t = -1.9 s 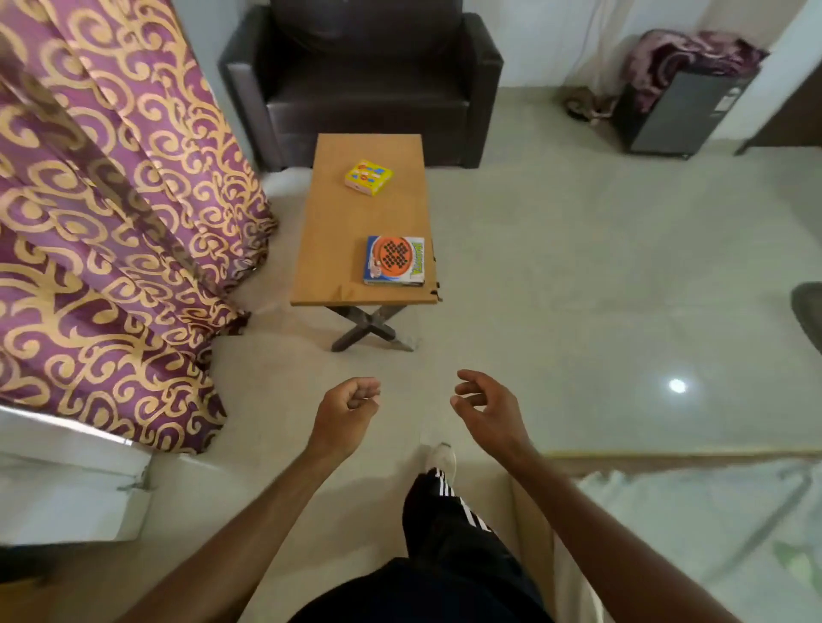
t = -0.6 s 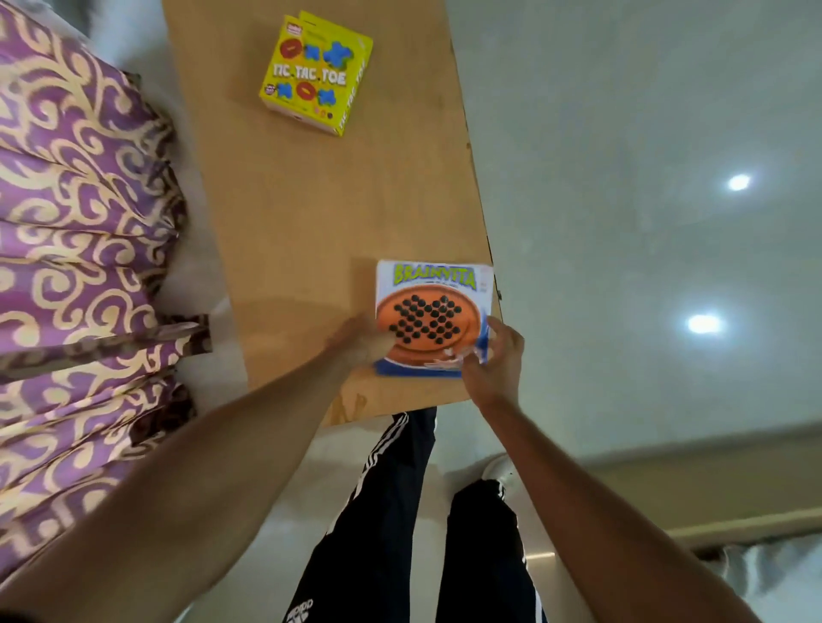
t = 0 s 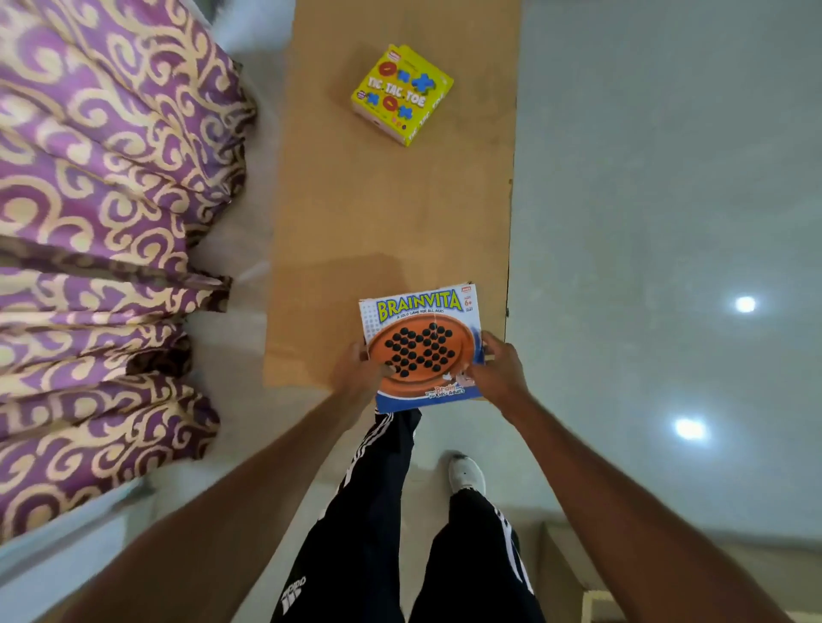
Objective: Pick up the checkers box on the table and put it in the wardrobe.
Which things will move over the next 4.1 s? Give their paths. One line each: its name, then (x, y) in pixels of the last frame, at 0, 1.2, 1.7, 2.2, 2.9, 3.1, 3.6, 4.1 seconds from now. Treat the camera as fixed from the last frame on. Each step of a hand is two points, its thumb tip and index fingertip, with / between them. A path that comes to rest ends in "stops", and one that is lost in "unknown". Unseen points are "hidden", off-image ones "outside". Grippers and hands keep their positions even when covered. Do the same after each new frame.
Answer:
Brainvita checkers box: (423, 347) outside outside outside hidden hidden hidden hidden
left hand: (394, 375)/(384, 348) outside outside outside outside unknown
right hand: (456, 364)/(465, 345) outside outside outside outside outside unknown

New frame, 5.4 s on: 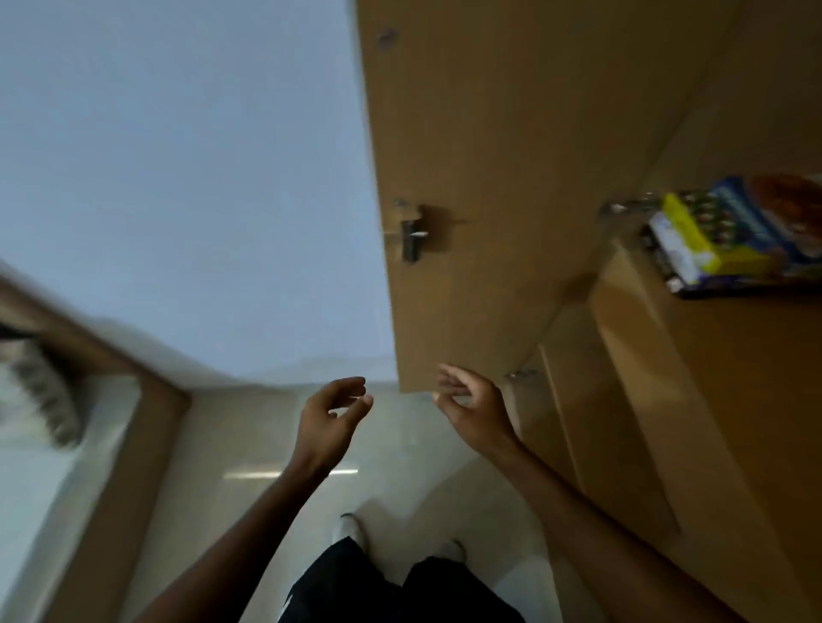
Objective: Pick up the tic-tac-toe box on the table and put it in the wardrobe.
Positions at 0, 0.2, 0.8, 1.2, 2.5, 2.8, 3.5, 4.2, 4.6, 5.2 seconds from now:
left hand: (372, 400)/(370, 384) (215, 480)/(214, 458) outside unknown
right hand: (435, 395)/(438, 369) (299, 448)/(299, 415) outside unknown

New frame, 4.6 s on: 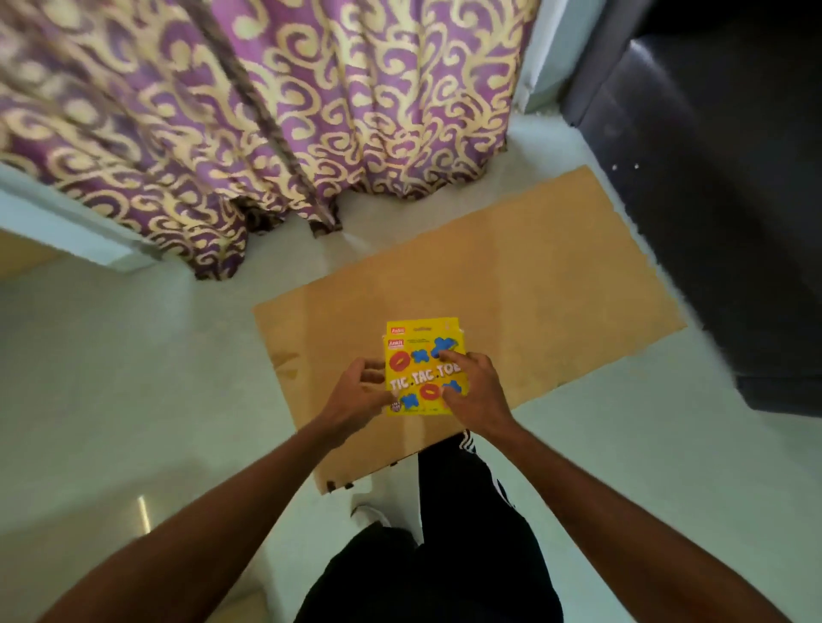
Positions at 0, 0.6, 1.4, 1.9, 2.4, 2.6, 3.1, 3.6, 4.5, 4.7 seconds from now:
yellow tic-tac-toe box: (425, 369) outside outside outside outside outside outside outside outside outside
left hand: (398, 397)/(386, 374) outside outside outside outside outside outside outside outside outside
right hand: (443, 392)/(439, 356) outside outside outside outside outside outside outside outside outside

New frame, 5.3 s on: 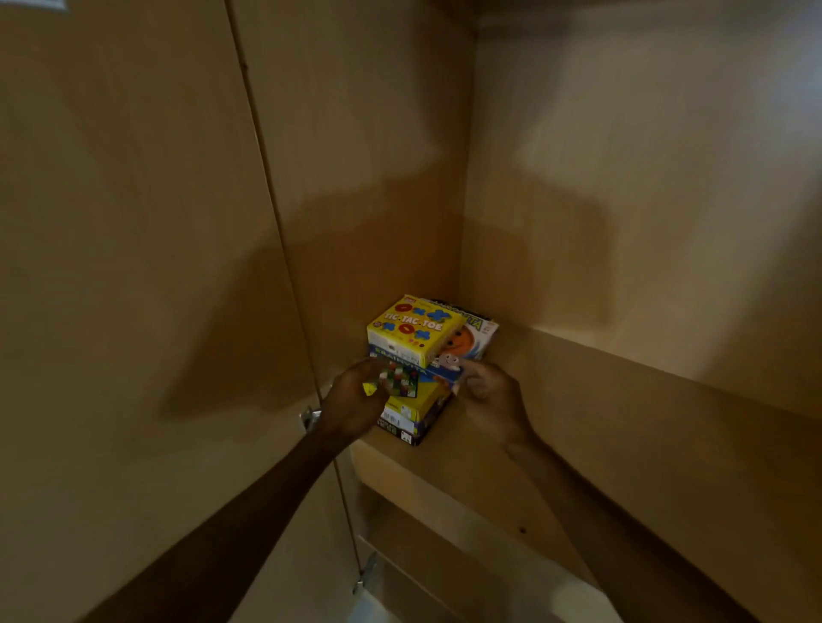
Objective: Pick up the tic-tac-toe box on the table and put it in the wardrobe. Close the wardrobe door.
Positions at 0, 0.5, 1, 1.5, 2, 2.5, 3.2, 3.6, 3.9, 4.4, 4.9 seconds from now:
left hand: (387, 384)/(390, 367) (355, 595)/(362, 561) outside unknown
right hand: (460, 386)/(456, 362) (453, 595)/(453, 561) outside unknown

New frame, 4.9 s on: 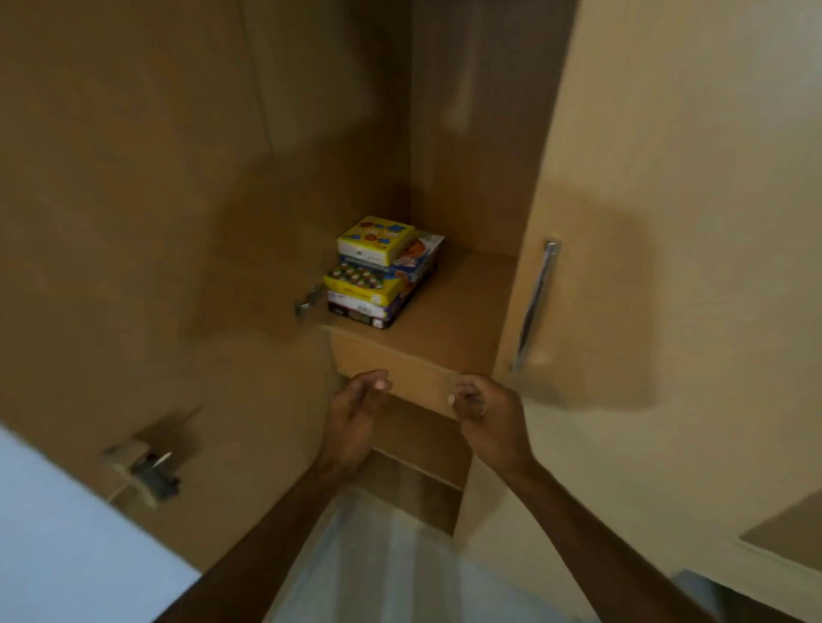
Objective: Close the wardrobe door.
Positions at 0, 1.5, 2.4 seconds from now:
wooden wardrobe door with inner latch: (141, 276) (303, 258) (384, 199)
left hand: (389, 383)/(392, 379) (261, 412)/(258, 402) (473, 304)/(470, 304)
right hand: (454, 395)/(449, 383) (278, 453)/(311, 427) (491, 309)/(565, 258)

